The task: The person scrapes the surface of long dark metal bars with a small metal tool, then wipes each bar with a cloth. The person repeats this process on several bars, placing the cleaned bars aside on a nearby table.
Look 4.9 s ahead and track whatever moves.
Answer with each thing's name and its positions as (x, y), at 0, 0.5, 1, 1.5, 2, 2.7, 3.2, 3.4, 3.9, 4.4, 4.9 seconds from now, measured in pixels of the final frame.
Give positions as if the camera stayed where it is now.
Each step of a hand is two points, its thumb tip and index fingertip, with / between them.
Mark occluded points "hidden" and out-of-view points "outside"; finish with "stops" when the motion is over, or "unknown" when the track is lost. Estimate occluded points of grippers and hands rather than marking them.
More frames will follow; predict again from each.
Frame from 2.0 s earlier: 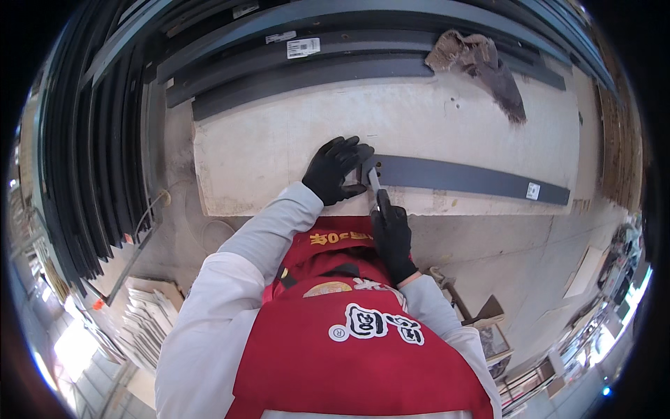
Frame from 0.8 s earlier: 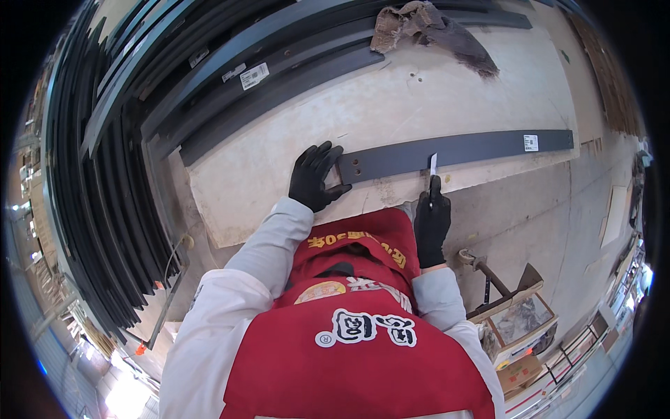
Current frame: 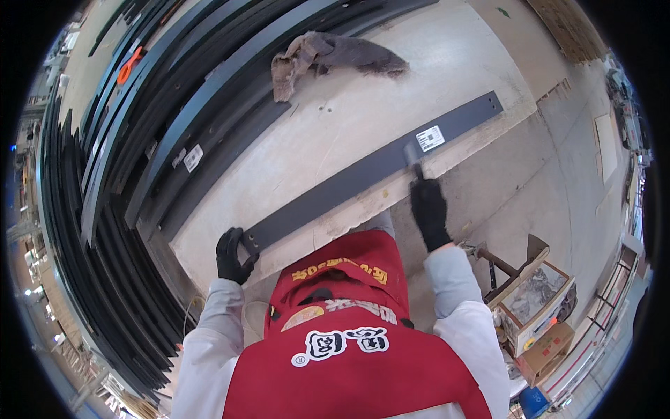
wide dark gray bar with white label: (366, 173) (368, 166) (385, 158) (329, 183) (323, 196) (332, 193) (395, 149) (397, 148) (404, 146) (396, 153) (460, 113)
small metal scraping knife: (415, 164) (487, 120) (487, 155) (464, 148) (472, 92) (534, 126) (483, 146) (473, 132) (468, 130) (510, 88) (549, 111)
left hand: (254, 257)/(240, 230) (248, 260)/(234, 235) (291, 241)/(270, 209) (274, 245)/(256, 219) (300, 240)/(273, 208) (304, 234)/(282, 206) (382, 180)/(362, 152) (384, 180)/(364, 152) (390, 177)/(371, 150) (398, 179)/(374, 141) (463, 122)/(452, 108)
right hand: (418, 183)/(423, 178) (481, 135)/(487, 123) (495, 150)/(494, 140) (468, 142)/(463, 139) (478, 93)/(472, 89) (533, 122)/(535, 119) (484, 125)/(477, 121) (469, 127)/(461, 123) (467, 124)/(459, 123) (516, 79)/(508, 77) (548, 98)/(541, 98)

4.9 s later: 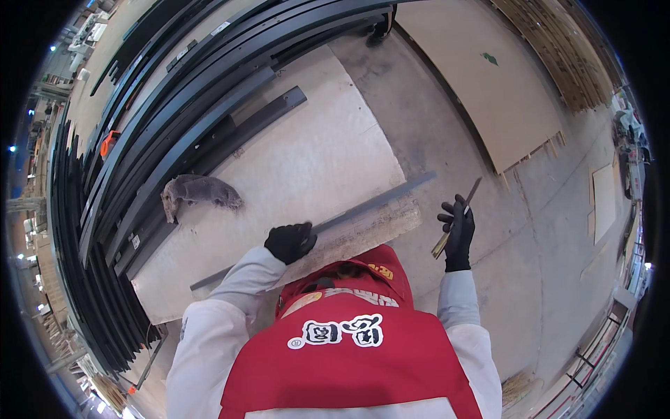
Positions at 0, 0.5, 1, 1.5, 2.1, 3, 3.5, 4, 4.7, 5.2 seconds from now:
wide dark gray bar with white label: (314, 230) (304, 217) (306, 221) (317, 213) (320, 211) (321, 215) (317, 214) (349, 206) (314, 222) (318, 221)
small metal scraping knife: (459, 217) (417, 240) (315, 231) (428, 180) (401, 180) (431, 172) (442, 212) (420, 253) (250, 266) (283, 266)
left hand: (312, 241)/(307, 225) (357, 220)/(351, 190) (227, 252)/(208, 247) (285, 224)/(277, 205) (283, 225)/(275, 206) (279, 229)/(273, 210) (294, 238)/(279, 210) (345, 217)/(331, 191) (238, 266)/(218, 252) (237, 264)/(229, 252)
right hand: (458, 202)/(454, 197) (411, 238)/(417, 224) (324, 250)/(321, 231) (418, 198)/(422, 191) (411, 197)/(415, 196) (442, 180)/(436, 166) (445, 189)/(436, 186) (417, 240)/(415, 225) (266, 280)/(253, 267) (285, 279)/(285, 265)

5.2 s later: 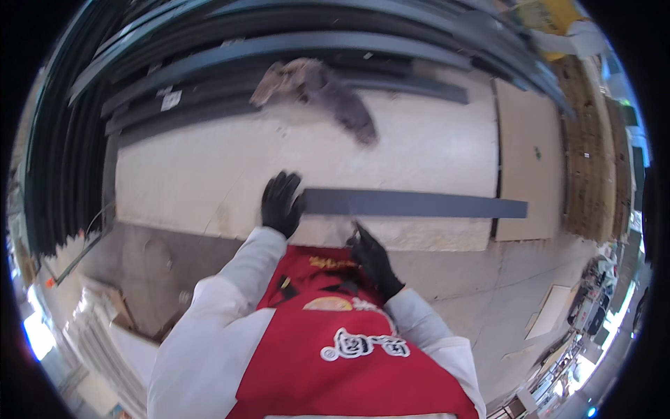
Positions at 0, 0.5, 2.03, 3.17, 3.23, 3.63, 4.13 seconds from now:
wide dark gray bar with white label: (429, 204) (423, 202) (431, 202) (442, 200) stops
small metal scraping knife: (354, 225) hidden (449, 221) (459, 261) (458, 261) (452, 272) (443, 286)
left hand: (301, 197)/(299, 179) (301, 192)/(306, 182) (315, 218)/(316, 183) (342, 213)/(348, 178) (344, 213)/(349, 177) (357, 214)/(355, 176) (357, 214)/(356, 177)
right hand: (353, 240)/(353, 225) (400, 292)/(400, 307) (436, 235)/(438, 235) (478, 243)/(465, 240) (476, 247)/(462, 244) (409, 312)/(401, 313) (441, 277)/(442, 269)

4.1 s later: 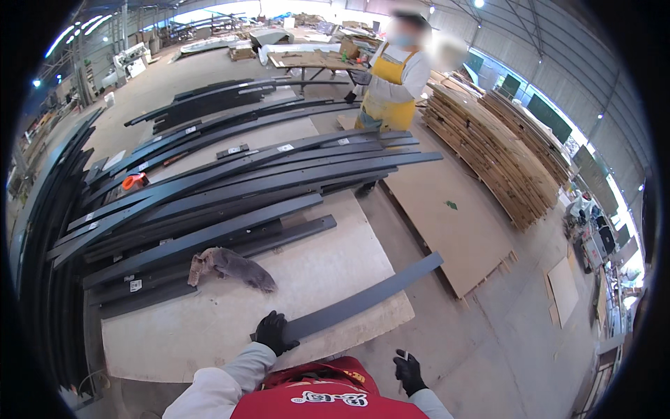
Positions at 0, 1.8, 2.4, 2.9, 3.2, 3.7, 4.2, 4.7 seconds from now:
wide dark gray bar with white label: (356, 304) (210, 251) (180, 316) (187, 350) (192, 364) (196, 369) (196, 372) (197, 376)
small metal scraping knife: (404, 365) (349, 309) (347, 310) stops
left hand: (295, 346)/(282, 319) (284, 370)/(258, 371) (268, 371)/(248, 377) (260, 378)/(249, 388) (258, 381)/(251, 391) (259, 384)/(257, 394) stops
right hand: (395, 359)/(395, 353) (341, 306)/(331, 307) (340, 308)/(333, 313) (340, 308)/(332, 313) (340, 308)/(332, 313) (340, 310)/(333, 313) (339, 317)/(336, 323) (338, 317)/(335, 323)

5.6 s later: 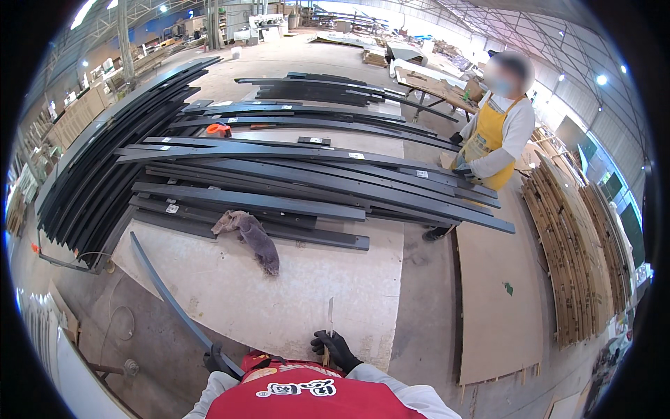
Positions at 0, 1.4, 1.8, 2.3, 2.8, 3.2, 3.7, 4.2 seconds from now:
wide dark gray bar with white label: (172, 303) hidden hidden outside stops
small metal scraping knife: (329, 331) (288, 288) (247, 298) (247, 319) (283, 332) (314, 334) (331, 289) (298, 211)
left hand: (216, 343)/(215, 348) outside outside outside (171, 415)/outside (201, 321)/(200, 315) (255, 270)/(242, 256) (245, 241)/(242, 240)
right hand: (319, 332)/(315, 337) (281, 295)/(286, 293) (238, 308)/(248, 310) (239, 322)/(247, 326) (272, 332)/(276, 334) (305, 333)/(304, 337) (318, 295)/(318, 295) (304, 224)/(307, 206)

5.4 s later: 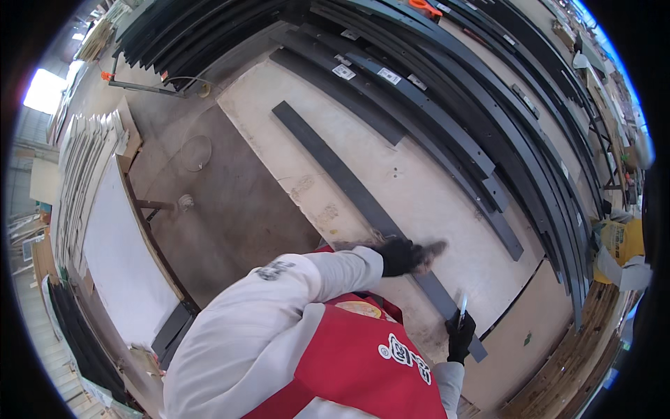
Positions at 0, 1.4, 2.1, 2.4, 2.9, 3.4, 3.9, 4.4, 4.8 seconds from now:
small metal scraping knife: (462, 312) (449, 374) (454, 375) (466, 350) (448, 382) (448, 374) (459, 358) (469, 341) (471, 343)
gray-brown cloth rag: (421, 255) (456, 315) (410, 279) (358, 213) (462, 345) (494, 259) (490, 237) stops
narrow long dark gray bar: (372, 209) (386, 249) (386, 249) (385, 249) (409, 271) (423, 273) (388, 230) (387, 235) (395, 242)
left hand: (411, 262)/(419, 251) (451, 334)/(457, 322) (420, 269)/(421, 254) (369, 215)/(368, 199) (457, 368)/(461, 361) (492, 253)/(492, 232) (395, 251)/(405, 235) (393, 256)/(402, 237) (389, 257)/(400, 238)
right hand: (448, 322)/(462, 312) (445, 365)/(450, 362) (459, 371)/(458, 368) (465, 344)/(463, 346) (458, 376)/(455, 370) (454, 370)/(451, 365) (468, 335)/(462, 333) (471, 337)/(463, 338) (471, 338)/(463, 339)

